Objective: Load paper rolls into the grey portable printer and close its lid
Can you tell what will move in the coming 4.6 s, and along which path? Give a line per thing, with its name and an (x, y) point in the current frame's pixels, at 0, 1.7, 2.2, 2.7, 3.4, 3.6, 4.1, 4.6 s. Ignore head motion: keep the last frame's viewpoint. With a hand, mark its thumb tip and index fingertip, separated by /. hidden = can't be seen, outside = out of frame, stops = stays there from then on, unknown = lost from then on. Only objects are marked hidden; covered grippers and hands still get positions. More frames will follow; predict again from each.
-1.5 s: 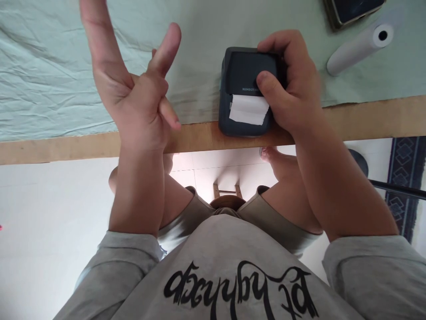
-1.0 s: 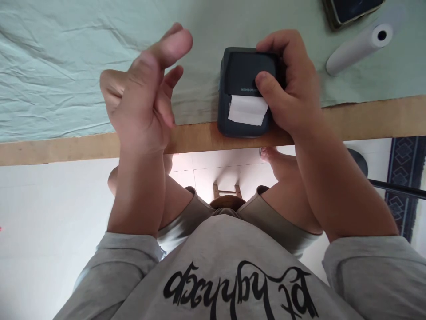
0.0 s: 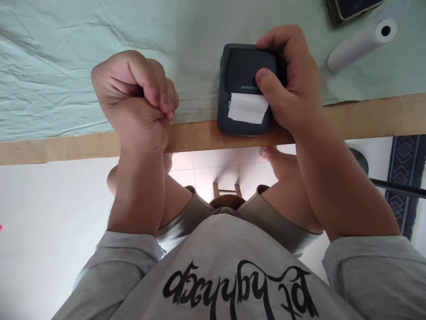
left hand: (163, 97)/(153, 106) (246, 144)/(231, 75) (246, 145)/(229, 76) (245, 141)/(226, 75) (251, 145)/(223, 78) (253, 141)/(230, 82) (247, 144)/(230, 77) (247, 138)/(228, 78)
right hand: (263, 80)/(253, 54) (275, 96)/(267, 49) (269, 95)/(267, 51) (276, 97)/(269, 47) (274, 99)/(270, 45) (274, 95)/(269, 47) (277, 101)/(273, 47) (274, 89)/(278, 43)

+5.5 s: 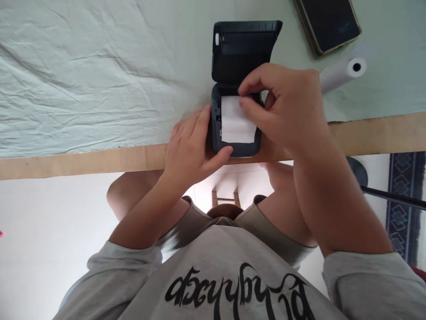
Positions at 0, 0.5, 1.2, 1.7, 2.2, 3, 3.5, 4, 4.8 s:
thin paper roll with wide black core: (236, 110) (235, 113) (337, 72) (301, 97) (287, 96) (284, 98) stops
white paper roll with narrow core: (342, 74) (342, 74) (342, 74) (342, 74) (342, 74) (327, 79) (334, 81) (331, 85) (279, 70)
left hand: (232, 150)/(218, 105) (211, 147)/(217, 107) (214, 147)/(214, 107) (220, 149)/(216, 106) (220, 146)/(218, 105) (220, 145)/(215, 107) (221, 146)/(213, 107) stops
right hand: (245, 104)/(241, 99) (244, 113)/(231, 97) (313, 83)/(319, 71) (279, 110)/(292, 98) (294, 108)/(300, 75) (313, 98)/(323, 73) (325, 98)/(338, 54) (323, 102)/(331, 66) (254, 105)/(276, 45)

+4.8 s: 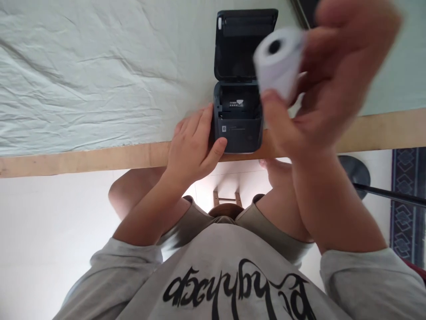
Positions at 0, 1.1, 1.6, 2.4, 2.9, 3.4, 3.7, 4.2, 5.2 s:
white paper roll with narrow core: (278, 66) (235, 113) (240, 114) hidden hidden hidden hidden hidden (238, 109)
left hand: (226, 141)/(219, 103) (225, 125)/(215, 99) (234, 125)/(226, 83) (229, 129)/(222, 79) (235, 128)/(233, 93) (232, 128)/(232, 95) (235, 141)/(222, 90) (234, 157)/(217, 103) (227, 141)/(220, 105)
right hand: (254, 100)/(275, 42) (248, 124)/(237, 129) (260, 121)/(257, 112) (286, 62)/(286, 94) (249, 100)/(268, 136) (246, 110)/(267, 136) (251, 110)/(269, 136) (260, 113)/(272, 136) (268, 84)/(286, 93)

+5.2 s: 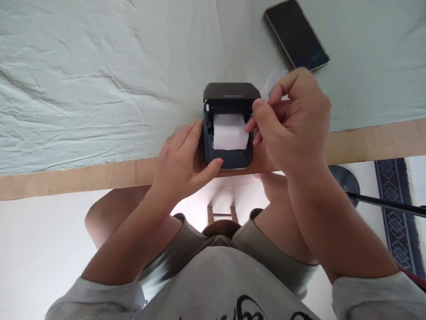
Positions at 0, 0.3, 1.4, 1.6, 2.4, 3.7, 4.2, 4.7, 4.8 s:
thin paper roll with wide black core: (272, 88) (272, 88) (272, 88) (272, 88) (273, 108) (264, 112) (279, 106) (252, 102) (237, 105)
white paper roll with narrow core: (229, 126) (227, 123) (350, 86) (346, 88) (325, 97) stops
right hand: (257, 104)/(275, 112) (239, 113)/(237, 115) (351, 68)/(316, 87) unknown

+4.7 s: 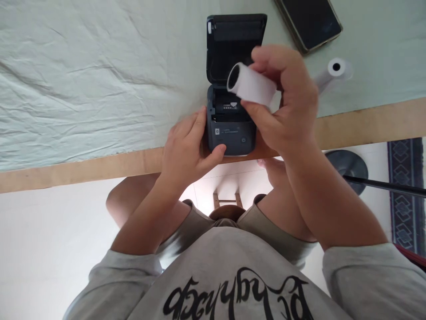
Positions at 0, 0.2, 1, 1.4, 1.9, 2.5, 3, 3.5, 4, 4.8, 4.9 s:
thin paper roll with wide black core: (252, 84) (238, 89) (234, 113) (234, 102) (234, 102) (234, 102) (231, 101) (229, 102) (232, 115) hidden hidden
left hand: (224, 145)/(214, 106) (224, 145)/(215, 105) (219, 129)/(213, 102) (228, 127)/(222, 96) (227, 130)/(219, 96) (226, 130)/(220, 96) (226, 131)/(220, 96) (227, 129)/(219, 97) (227, 132)/(220, 96) (233, 138)/(218, 95) (233, 138)/(216, 95)
right hand: (247, 101)/(245, 69) (235, 99)/(241, 90) (235, 124)/(240, 124) (258, 94)/(253, 92) (254, 98)/(252, 94) (251, 89)/(253, 88) (257, 90)/(251, 79) (239, 106)/(238, 108) (257, 102)/(250, 84) (280, 69)/(268, 59) (254, 89)/(254, 77)

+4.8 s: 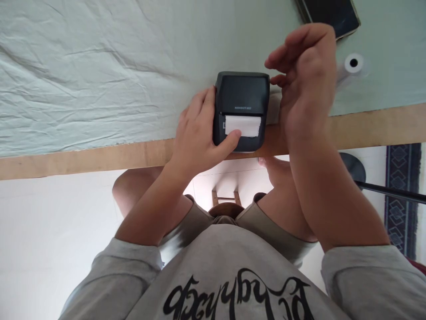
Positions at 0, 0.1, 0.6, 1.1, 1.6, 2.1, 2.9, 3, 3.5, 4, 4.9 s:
grey portable printer: (242, 110) (241, 111) (241, 109) (241, 111) (241, 110) (241, 111) (240, 113) (240, 107) (236, 103) (239, 108) (242, 110)
left hand: (241, 133)/(227, 86) (241, 133)/(225, 86) (229, 105)/(223, 89) (227, 111)/(223, 87) (233, 149)/(225, 96) (229, 151)/(227, 98) (232, 152)/(224, 101) (233, 156)/(223, 98) (237, 159)/(209, 90) (238, 157)/(217, 97) (245, 154)/(222, 101)
right hand: (297, 60)/(285, 48) (267, 81)/(268, 68) (242, 105)/(249, 80) (244, 104)/(246, 83) (267, 82)/(253, 82) (263, 93)/(251, 81) (257, 96)/(251, 80) (255, 98)/(249, 78) (250, 104)/(243, 60) (251, 105)/(247, 73) (255, 101)/(256, 67)

